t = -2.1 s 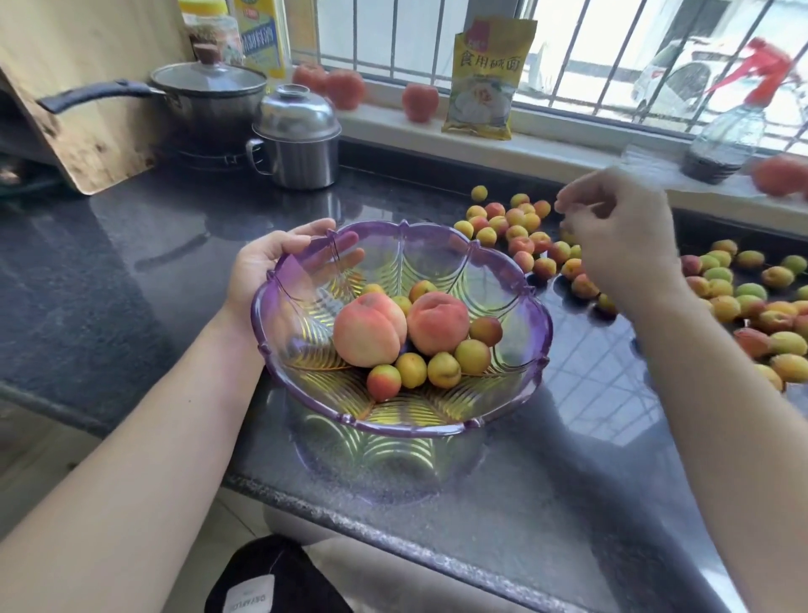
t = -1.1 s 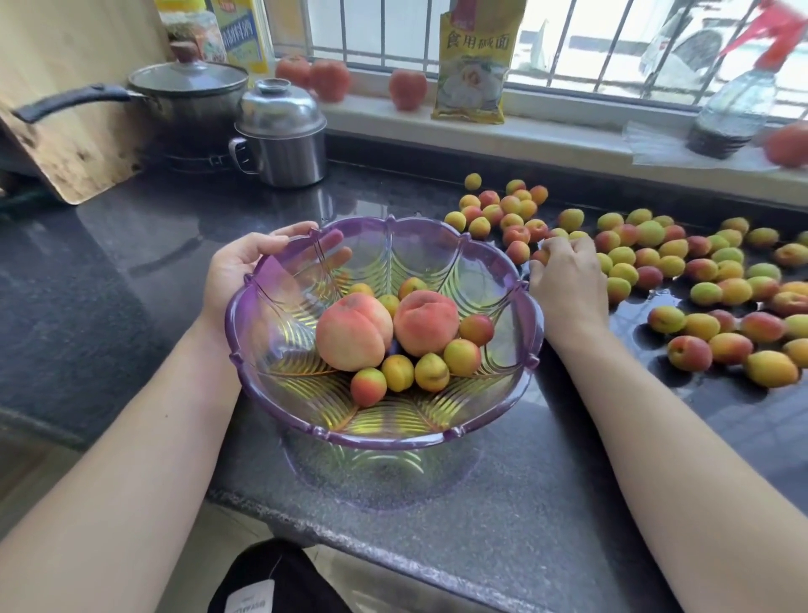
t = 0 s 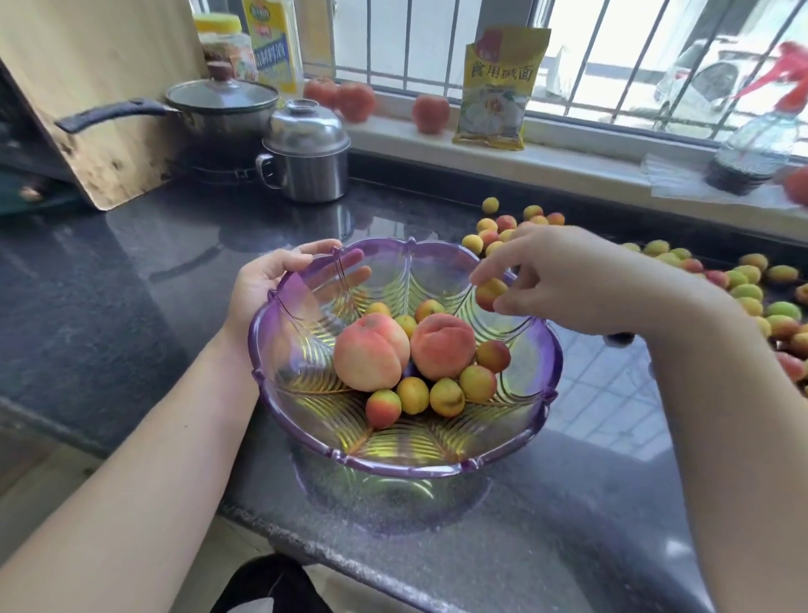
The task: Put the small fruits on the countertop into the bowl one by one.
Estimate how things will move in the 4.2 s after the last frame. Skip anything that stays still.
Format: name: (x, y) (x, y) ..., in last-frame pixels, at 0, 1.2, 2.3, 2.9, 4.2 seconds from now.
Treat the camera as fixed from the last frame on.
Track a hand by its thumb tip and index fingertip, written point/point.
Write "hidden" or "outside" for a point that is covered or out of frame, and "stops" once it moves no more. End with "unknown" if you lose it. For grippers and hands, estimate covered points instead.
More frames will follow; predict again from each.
small red-yellow plum: (491, 294) (505, 331) stops
small orange-red plum: hidden hidden (555, 214) (478, 298) (468, 335)
right hand: (486, 298)/(465, 281) (576, 247)/(541, 237) (545, 225)/(531, 194) (480, 298)/(456, 284) (676, 275)/(646, 260)

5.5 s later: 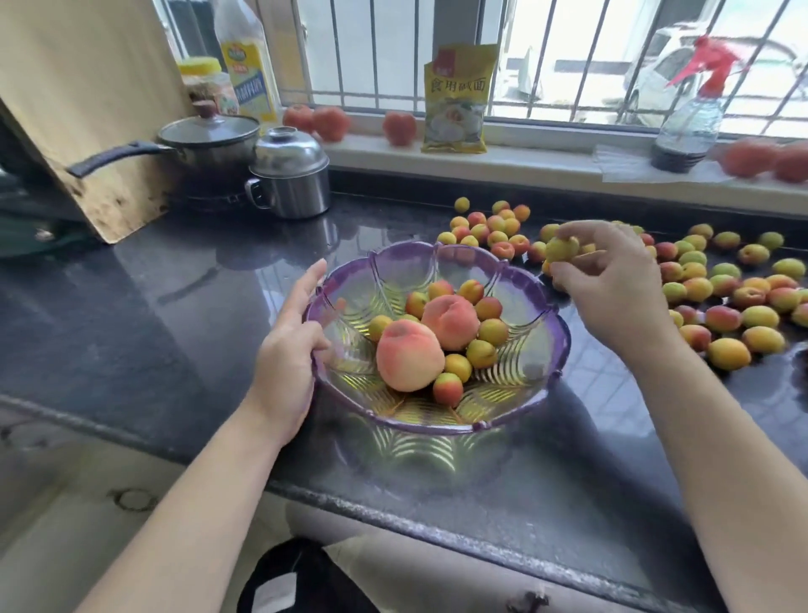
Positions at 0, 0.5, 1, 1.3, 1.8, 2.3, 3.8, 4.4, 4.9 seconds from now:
purple translucent bowl: (437, 339) (459, 348) (459, 346) (459, 346) (459, 346) (472, 349) stops
small green plum: (562, 249) (543, 361) (503, 410) (499, 403) (498, 405) (530, 395) stops
small red-green plum: hidden hidden hidden hidden hidden hidden (611, 274) (379, 362) (391, 366)
left hand: (323, 340)/(329, 265) (324, 306)/(319, 269) (347, 320)/(353, 282) (344, 321)/(353, 282) (345, 321)/(354, 280) (363, 337)/(374, 272) (348, 311)/(356, 287) (347, 314)/(357, 292) (345, 314)/(360, 296)
right hand: (553, 261)/(554, 232) (535, 362)/(514, 338) (504, 402)/(490, 384) (514, 395)/(502, 387) (504, 392)/(503, 387) (683, 329)/(675, 325) (594, 274)/(585, 237) (398, 359)/(377, 339) (406, 345)/(385, 346)

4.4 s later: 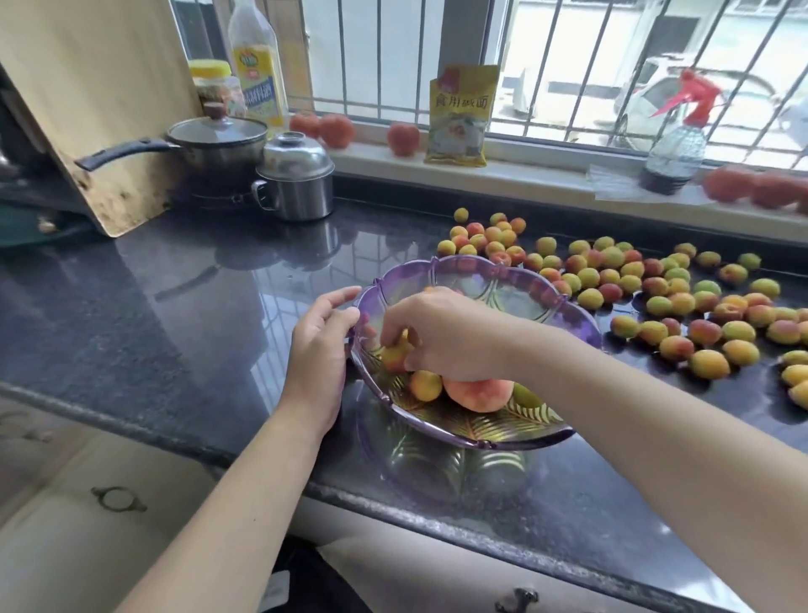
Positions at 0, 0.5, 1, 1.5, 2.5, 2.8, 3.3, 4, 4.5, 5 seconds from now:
purple translucent bowl: (475, 353) (477, 352) (479, 353) (438, 333) (439, 332) (441, 339) (441, 339) (440, 340) (432, 337) (415, 332)
small red-green plum: (396, 355) (403, 359) (361, 369) stops
small yellow-green blushed plum: hidden hidden hidden hidden (574, 287) (520, 275) (451, 398) (444, 396) (423, 385) (423, 385)
left hand: (353, 314)/(363, 293) (351, 314)/(367, 297) (364, 315)/(373, 283) (325, 319)/(315, 283) (309, 305)/(317, 273) (315, 311)/(328, 291) (317, 309)/(332, 292) (321, 310)/(331, 291) (321, 332)/(313, 279) (300, 329)/(293, 286)
right hand: (402, 358)/(382, 339) (409, 346)/(389, 346) (617, 282)/(601, 277) (570, 301)/(573, 292) (560, 291)/(569, 268) (522, 282)/(503, 250) (449, 399)/(430, 384) (432, 397)/(456, 390) (556, 278)/(549, 281) (498, 263)/(507, 262)

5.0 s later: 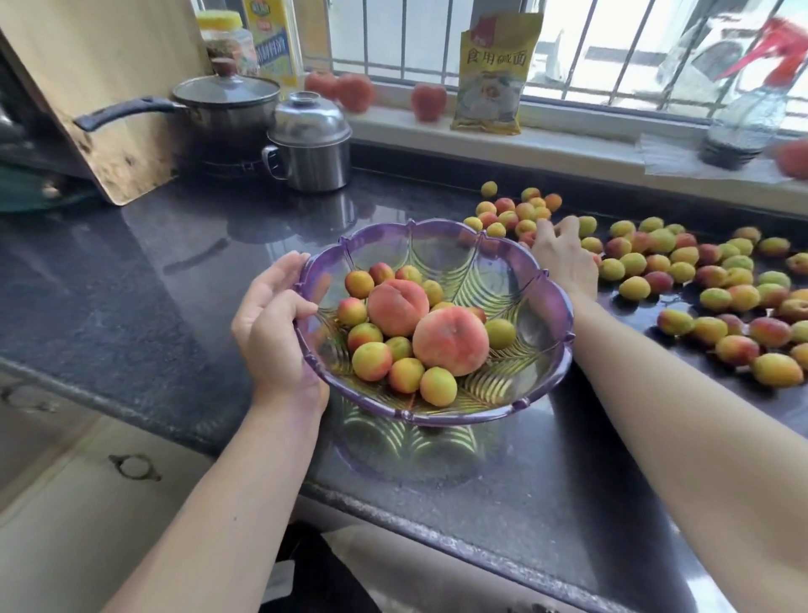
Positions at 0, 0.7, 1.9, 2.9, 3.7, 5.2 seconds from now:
small yellow blushed plum: hidden (574, 266) (473, 382) (418, 412) stops
right hand: (530, 244)/(540, 243) (544, 276)/(557, 246) (472, 384)/(469, 364) (591, 226)/(591, 243) (577, 265)/(603, 257) (509, 358)/(491, 332)

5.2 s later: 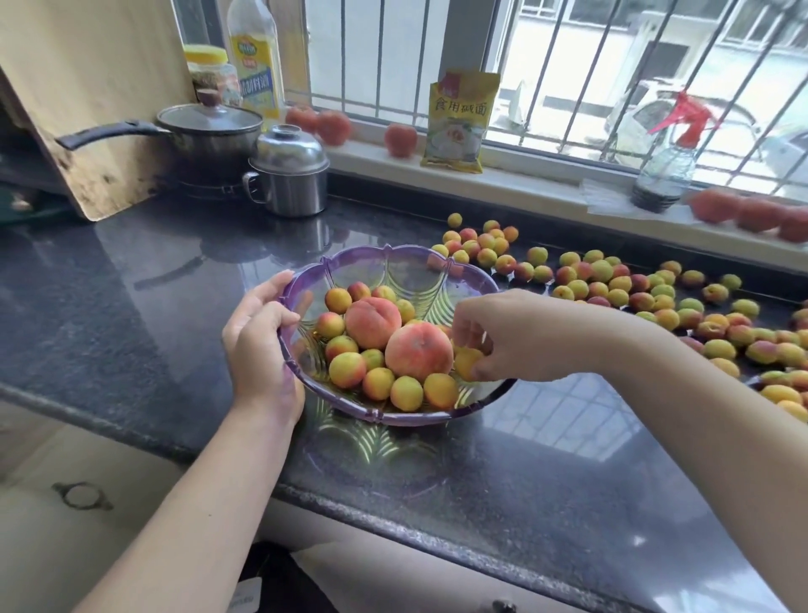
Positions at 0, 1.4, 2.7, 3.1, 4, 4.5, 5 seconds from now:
purple translucent bowl: (403, 335) (387, 351) (396, 353) (396, 353) (399, 353) (389, 348) (383, 351)
small yellow-orange plum: (470, 364) (424, 417) stops
small yellow plum: hidden (579, 312) (508, 286) (463, 319) (445, 343) stops
left hand: (290, 318)/(291, 278) (292, 281)/(311, 271) (291, 284)/(316, 271) (289, 284)/(315, 271) (296, 285)/(320, 270) (294, 285)/(313, 268) (300, 280)/(316, 264)
right hand: (470, 368)/(455, 345) (578, 336)/(572, 314) (505, 299)/(506, 265) (455, 329)/(430, 301) (465, 333)/(454, 338) (525, 272)/(505, 276) (526, 285)/(505, 280)

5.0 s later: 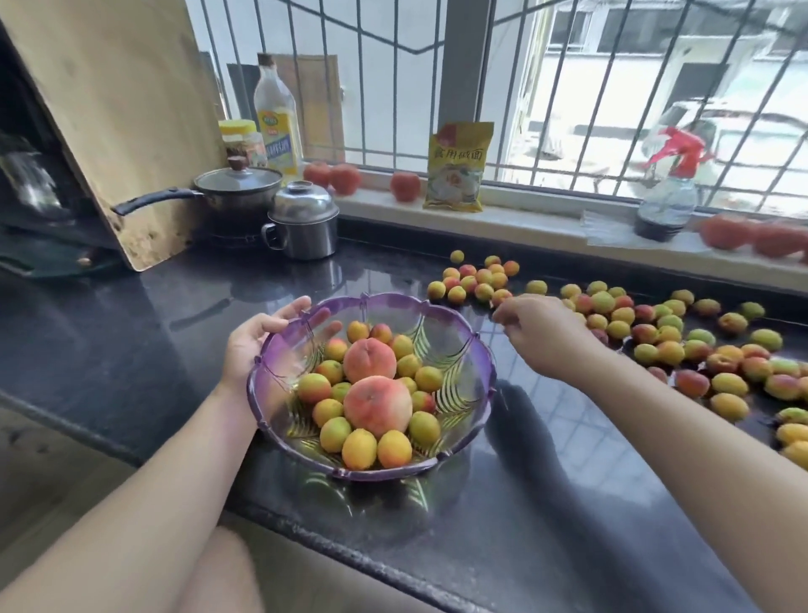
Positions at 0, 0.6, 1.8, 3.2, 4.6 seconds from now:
right hand: (510, 320)/(492, 315) (424, 303)/(428, 292) (427, 345)/(413, 332) (483, 281)/(465, 283) (440, 327)/(432, 305)

